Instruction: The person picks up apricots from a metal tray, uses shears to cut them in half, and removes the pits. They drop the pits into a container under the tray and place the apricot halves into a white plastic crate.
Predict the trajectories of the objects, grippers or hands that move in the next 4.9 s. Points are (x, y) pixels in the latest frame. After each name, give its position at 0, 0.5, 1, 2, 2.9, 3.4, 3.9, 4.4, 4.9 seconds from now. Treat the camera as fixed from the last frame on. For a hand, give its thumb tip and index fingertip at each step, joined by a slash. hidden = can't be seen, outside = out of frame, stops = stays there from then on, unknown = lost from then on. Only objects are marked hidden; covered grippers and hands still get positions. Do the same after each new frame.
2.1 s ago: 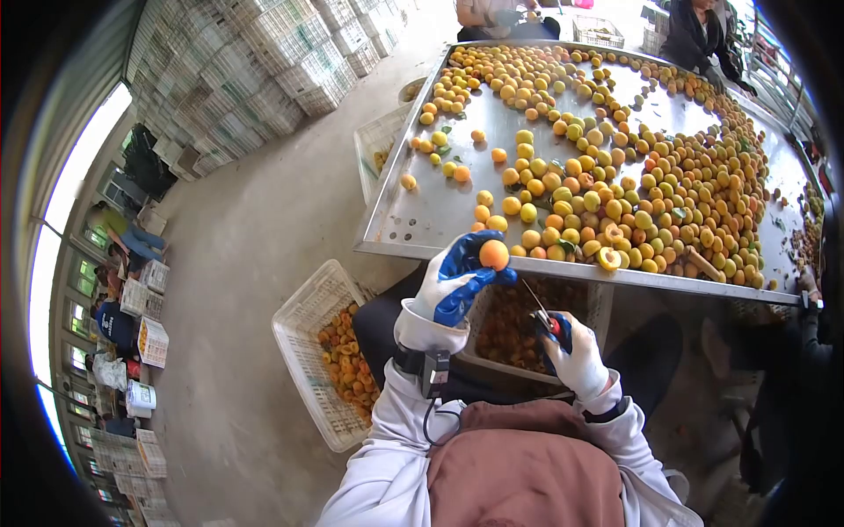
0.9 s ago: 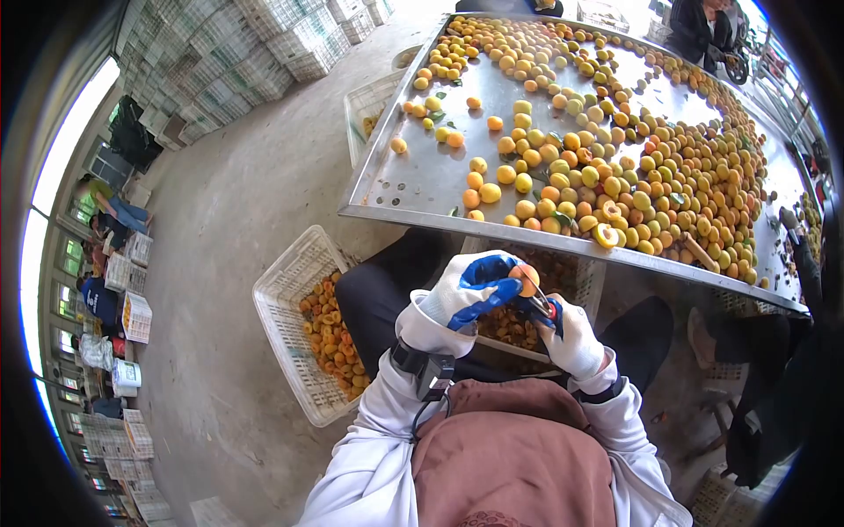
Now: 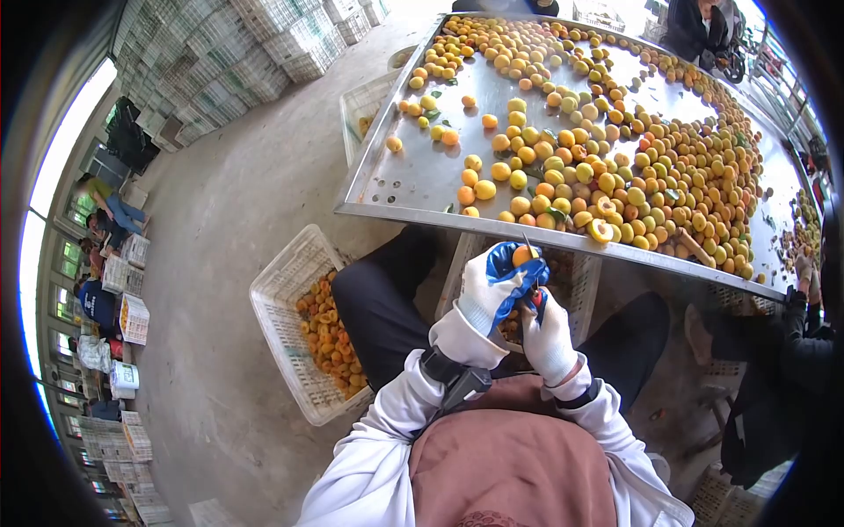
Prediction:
red-handled curved knife: (534, 279) (544, 298) (564, 251) (618, 231) (578, 280) (598, 233) (566, 255) (557, 273) (563, 279)
orange apricot: (525, 258) (523, 254) (532, 281) (521, 288) (530, 292) (535, 308) (513, 261) hidden hidden
left hand: (532, 263)/(535, 257) (523, 257)/(530, 243) (544, 290)/(541, 257) (515, 258)/(532, 273) (533, 270)/(536, 270) (536, 280)/(538, 296) (504, 246)/(516, 249) (334, 252)/(333, 250) (489, 202)/(490, 175)
right hand: (525, 305)/(521, 297) (535, 303)/(528, 298) (545, 282)/(534, 274) (596, 228)/(576, 240) (537, 264)/(537, 259) (573, 228)/(569, 253) (552, 259)/(553, 263) (545, 285)/(549, 273) (558, 295)/(562, 287)

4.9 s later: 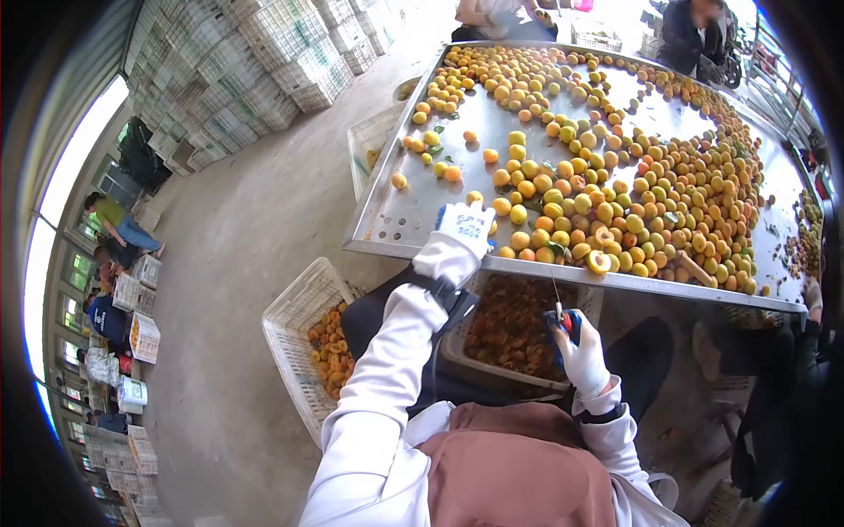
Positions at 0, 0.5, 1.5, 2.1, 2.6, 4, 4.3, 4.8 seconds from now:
red-handled curved knife: (559, 312) (565, 319) (547, 335) (535, 312) (527, 300) (563, 299) (578, 312) (594, 284)
yellow apricot: (489, 227) (508, 244) (508, 301) (519, 297) (513, 296) (525, 311) (510, 295) (515, 317)
left hand: (489, 239)/(489, 213) (498, 248)/(512, 227) (504, 318)/(517, 275) (521, 303)/(532, 285) (528, 296)/(530, 299) (538, 318)/(537, 304) (494, 281)/(525, 290) (499, 290)/(535, 298)
right hand: (554, 328)/(558, 320) (559, 335)/(554, 324) (543, 352)/(537, 350) (522, 331)/(510, 323) (529, 321)/(514, 341) (539, 320)/(531, 316) (545, 323)/(548, 315) (568, 290)/(563, 290)

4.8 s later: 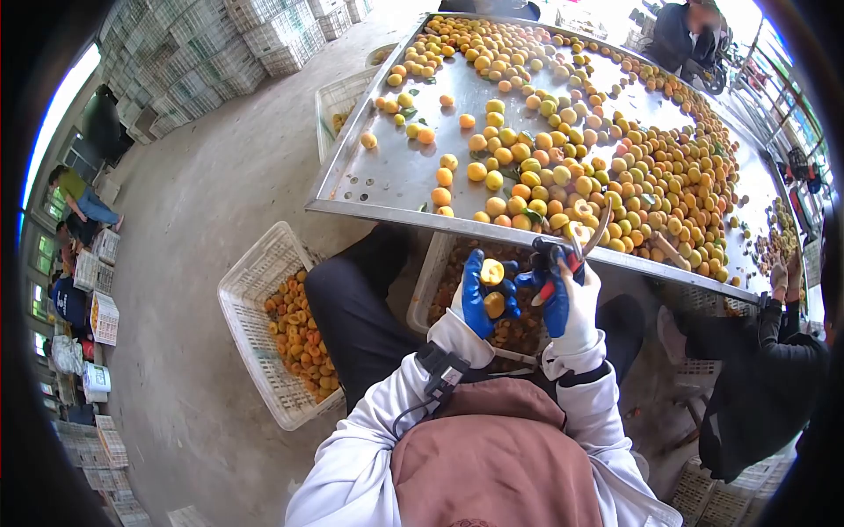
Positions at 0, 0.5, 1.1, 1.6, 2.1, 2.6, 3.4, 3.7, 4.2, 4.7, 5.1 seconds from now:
red-handled curved knife: (582, 252) (619, 260) (579, 276) (615, 258) (601, 248) (609, 262) (584, 265) (558, 275) (523, 298) (540, 305) (544, 288)
yellow apricot: (492, 285) (521, 288) (519, 288) (518, 287) (514, 290) (514, 297) (514, 306) (491, 279) (501, 288) (406, 288) (312, 286)
left hand: (476, 255)/(513, 265) (507, 267)/(524, 280) (514, 272)/(511, 268) (515, 273)/(517, 282) (523, 282)/(521, 277) (510, 280)/(525, 274) (512, 278)/(527, 284) (483, 257)/(509, 270) (499, 260)/(513, 275) (515, 284)/(518, 300) (297, 269)/(313, 264)
right hand: (554, 256)/(549, 255) (594, 238)/(576, 254) (557, 249)/(538, 259) (601, 237)/(584, 264) (576, 232)/(562, 248) (582, 249)/(569, 278) (565, 262)/(549, 295) (540, 283)/(539, 272) (514, 300)/(517, 276) (527, 307)/(526, 299) (531, 294)/(537, 293)

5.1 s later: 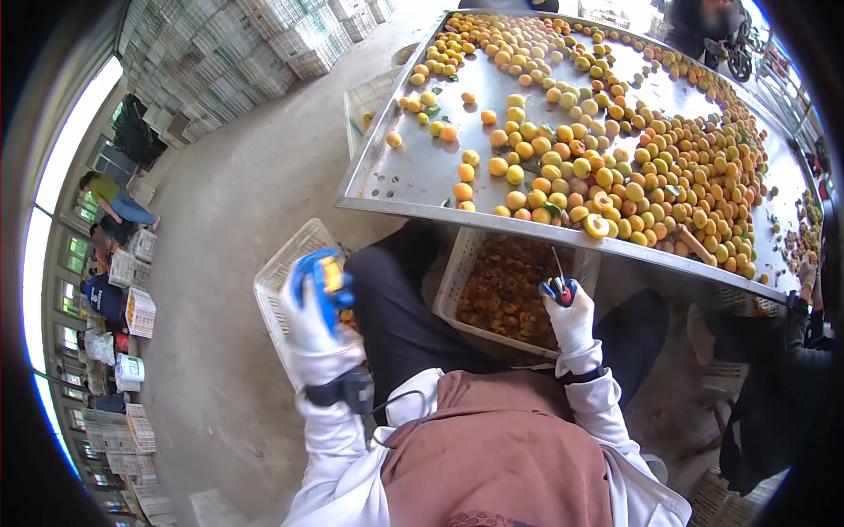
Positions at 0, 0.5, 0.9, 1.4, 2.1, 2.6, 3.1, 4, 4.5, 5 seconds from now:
red-handled curved knife: (562, 282) (529, 290) (548, 284) (541, 278) (535, 268) (537, 273) (540, 285) (548, 284) (539, 283) (552, 283)
orange apricot: (463, 192) (465, 191) (478, 180) (516, 230) (525, 246) (525, 255) (529, 250) (547, 265) (544, 276) (549, 263)
left hand: (316, 261)/(333, 256) (459, 187)/(440, 168) (482, 188)/(482, 168) (506, 236)/(514, 206) (519, 256)/(511, 206) (521, 258)/(530, 247) (528, 260)/(530, 240) (541, 255)/(551, 256) (545, 258)/(543, 273) (544, 262)/(555, 261)
right hand: (548, 288)/(555, 286) (526, 304)/(541, 302) (548, 303)/(553, 296) (537, 300)/(536, 287) (527, 292)/(527, 283) (531, 297)/(527, 294) (531, 300)/(519, 299) (535, 301)/(529, 298) (542, 295)/(535, 315) (543, 300)/(534, 298)

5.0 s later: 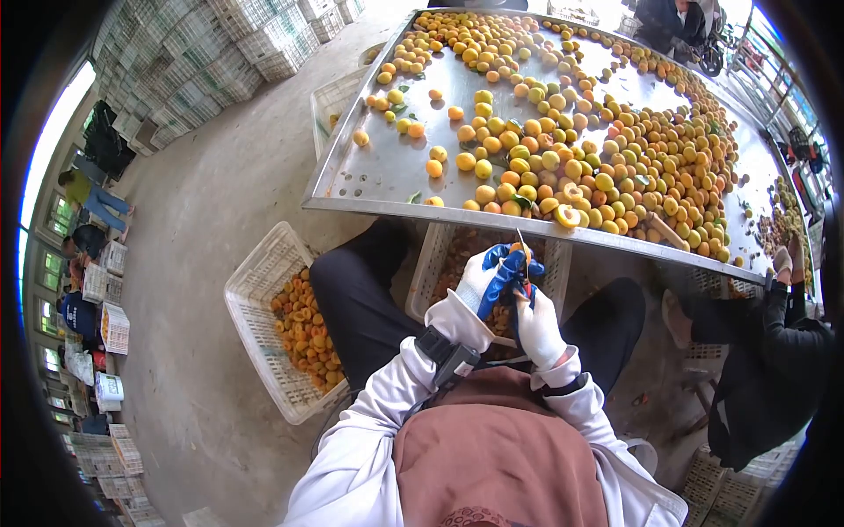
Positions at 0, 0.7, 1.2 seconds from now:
red-handled curved knife: (526, 274) (514, 281) (543, 238)
left hand: (517, 252)/(528, 252) (520, 254)/(522, 263) (522, 278)/(519, 251)
right hand: (518, 291)/(508, 290) (518, 289)/(512, 313) (535, 256)/(524, 257)

